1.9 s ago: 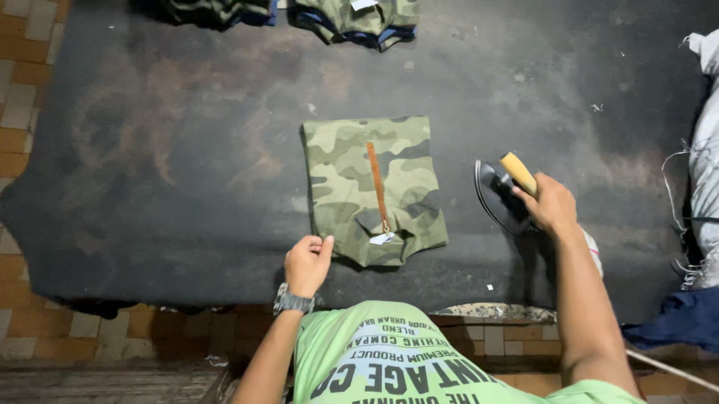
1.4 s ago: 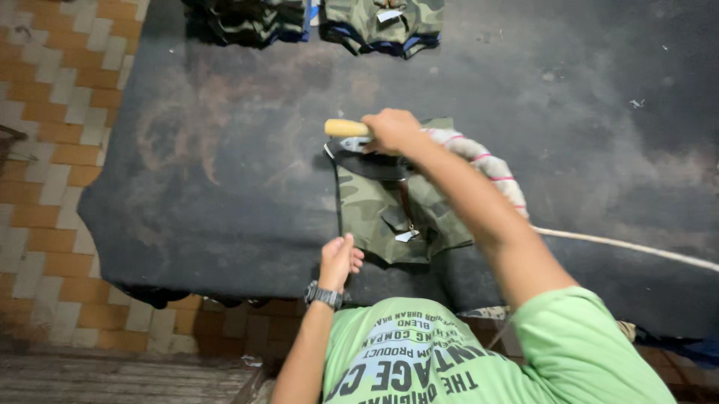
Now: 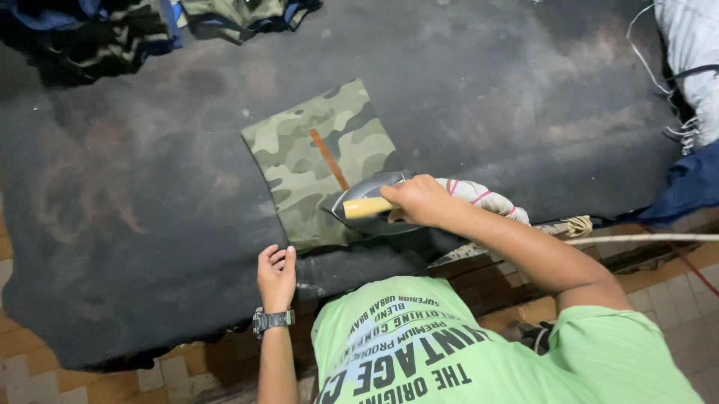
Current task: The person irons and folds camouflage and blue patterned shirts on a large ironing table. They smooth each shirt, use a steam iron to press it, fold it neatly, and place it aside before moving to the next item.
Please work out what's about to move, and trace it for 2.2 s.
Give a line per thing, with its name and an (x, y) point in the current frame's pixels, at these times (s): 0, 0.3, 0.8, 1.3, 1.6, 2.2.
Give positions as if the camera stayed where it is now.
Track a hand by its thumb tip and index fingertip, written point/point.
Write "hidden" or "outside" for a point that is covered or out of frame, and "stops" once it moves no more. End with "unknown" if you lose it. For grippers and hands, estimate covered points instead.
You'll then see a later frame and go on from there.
folded green camouflage zip shirt: (321, 163) (321, 163) (333, 173) (313, 169) (246, 7) outside
steam iron with wooden handle: (371, 206) (429, 154) (439, 150) stops
left hand: (292, 250)/(277, 246) (297, 245)/(285, 246) (296, 235)/(299, 239) (245, 171)/(255, 164) (137, 1)/outside (162, 4)/(157, 7)
right hand: (391, 222)/(393, 199) (430, 165)/(443, 144) (394, 175)/(409, 157) (358, 133)/(368, 123) outside outside

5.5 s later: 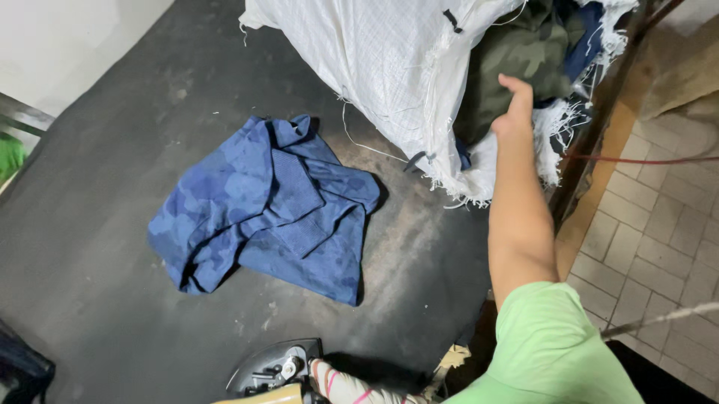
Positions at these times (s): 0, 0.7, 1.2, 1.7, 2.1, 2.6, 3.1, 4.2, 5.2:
blue camouflage long-sleeve shirt: hidden hidden hidden (465, 102) (282, 140) (271, 151) hidden outside outside
bunch of green and blue camouflage shirts: (519, 62) (504, 166) (513, 171) (410, 117) (303, 178) (308, 196) (308, 196) (283, 176) outside
right hand: (500, 77)/(498, 70) (453, 236)/(471, 203) (495, 152)/(499, 139) (298, 194)/(306, 156) (295, 252)/(277, 234) (326, 177)/(322, 142) unknown

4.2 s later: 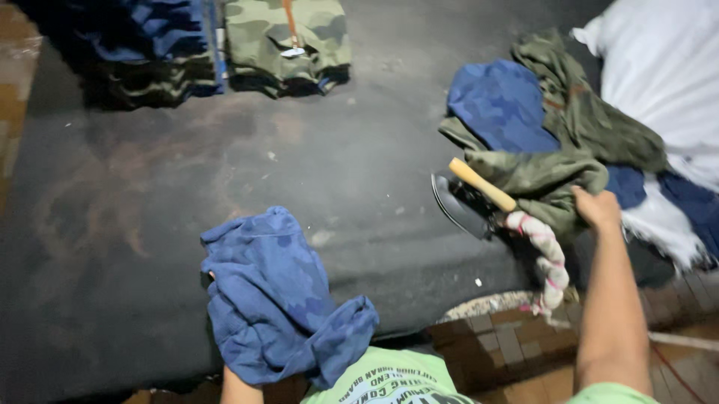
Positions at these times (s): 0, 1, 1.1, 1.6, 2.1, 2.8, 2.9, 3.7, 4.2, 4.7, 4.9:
blue camouflage long-sleeve shirt: (281, 297) (280, 313) (318, 303) (278, 273) (289, 256) (274, 272) (270, 273) (318, 218) (298, 238) (338, 240) (326, 226)
left hand: (261, 265)/(259, 256) (303, 255)/(286, 229) (329, 264)/(316, 229) (152, 233)/(131, 219) (191, 273)/(190, 270) (267, 369)/(279, 348) (275, 365)/(280, 352) (121, 212)/(106, 219) (195, 316)/(163, 317) (176, 288)/(168, 289) (265, 310)/(247, 309)
right hand: (573, 183)/(591, 190) (444, 216)/(456, 191) (406, 262)/(416, 215) (458, 229)/(467, 223) (437, 214)/(438, 208) (421, 230)/(409, 219) (413, 225)/(405, 216) unknown

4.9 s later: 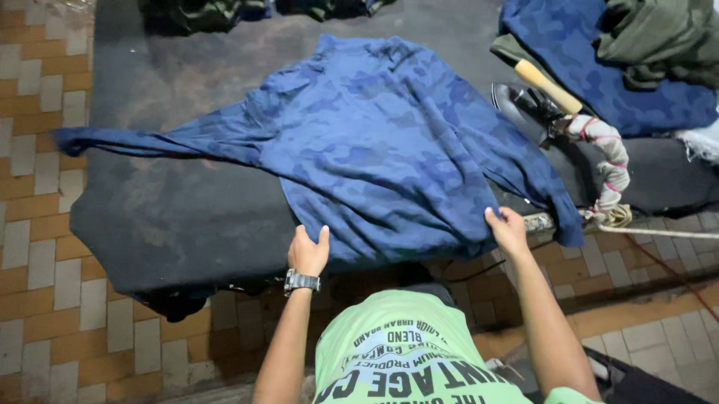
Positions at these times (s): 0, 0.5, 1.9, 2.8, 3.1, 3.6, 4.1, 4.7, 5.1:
blue camouflage long-sleeve shirt: (382, 151) (376, 166) (392, 146) (375, 148) (401, 148) (412, 147) (399, 151) (396, 164) (392, 158)
left hand: (326, 227)/(309, 227) (301, 273)/(295, 284) (350, 52)/(331, 53) (453, 96)/(452, 75) (474, 88)/(467, 66) (292, 115)/(310, 121) (310, 116)/(315, 115) (298, 143)/(288, 139) (297, 152)/(277, 132)
right hand: (491, 209)/(494, 210) (511, 231)/(517, 230) (407, 30)/(419, 33) (688, 158)/(679, 150) outside (491, 152)/(487, 143) (483, 88)/(481, 81) (483, 108)/(479, 99) (509, 161)/(497, 148)

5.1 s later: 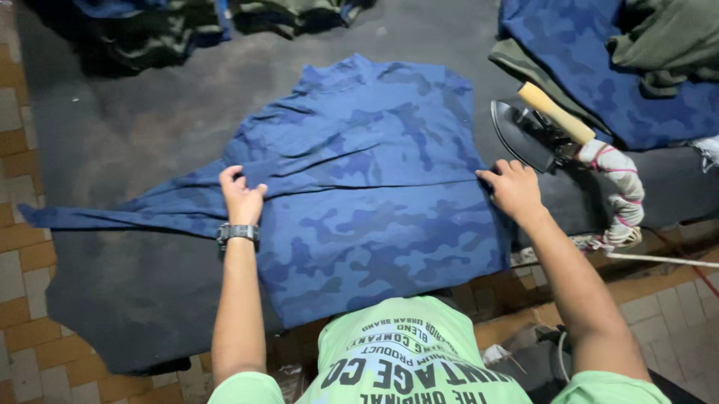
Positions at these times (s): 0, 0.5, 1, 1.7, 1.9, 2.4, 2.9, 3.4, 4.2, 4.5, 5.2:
steam iron with wooden handle: (537, 129) (537, 129) (537, 129) (537, 129) (537, 129) (537, 129) (537, 129) (537, 129) (526, 128) (413, 142) (341, 81)
blue camouflage long-sleeve shirt: (365, 189) (369, 194) (371, 173) (353, 178) (353, 185) (356, 208) (376, 190) (376, 187) (375, 182) (378, 185) (373, 196)
left hand: (265, 184)/(241, 165) (231, 191)/(201, 170) (62, 225)/(64, 209) (254, 152)/(249, 137) (237, 163)/(230, 156) (287, 244)/(282, 225) (296, 222)/(288, 211) (313, 168)/(290, 134) (321, 88)/(309, 84) (321, 83)/(318, 87) (308, 93)/(293, 110)
right hand: (491, 188)/(477, 174) (417, 173)/(431, 141) (327, 173)/(323, 140) (478, 147)/(433, 137) (437, 142)/(422, 137) (438, 153)/(432, 151) (463, 146)/(473, 136) (450, 151)/(456, 143) (547, 140)/(555, 127) (439, 146)/(450, 129) (359, 90)/(370, 67)

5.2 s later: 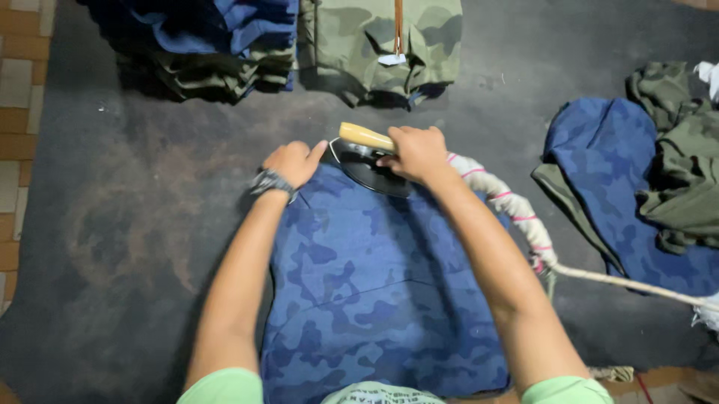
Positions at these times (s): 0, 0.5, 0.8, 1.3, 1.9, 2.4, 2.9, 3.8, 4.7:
steam iron with wooden handle: (373, 160) (367, 154) (358, 225) (311, 178) (400, 216) (559, 191) (575, 181) stops
blue camouflage long-sleeve shirt: (376, 275) (371, 259) (380, 252) (381, 250) (368, 247) (390, 261) (415, 221) (389, 230) (371, 243)
left hand: (328, 153)/(305, 163) (262, 182)/(258, 177) (263, 169)/(257, 167) (254, 168)/(241, 163) (230, 184)/(221, 186) (236, 194)/(232, 193) (345, 250)/(342, 224) (302, 242)/(300, 234) (458, 177)/(448, 181)
right hand: (384, 164)/(400, 144) (387, 153)/(413, 151) (379, 221)/(398, 208) (325, 177)/(338, 157) (415, 225)/(426, 212) (562, 192)/(589, 183) (529, 294)/(544, 298) (495, 310)/(505, 316) (443, 386)/(454, 384)

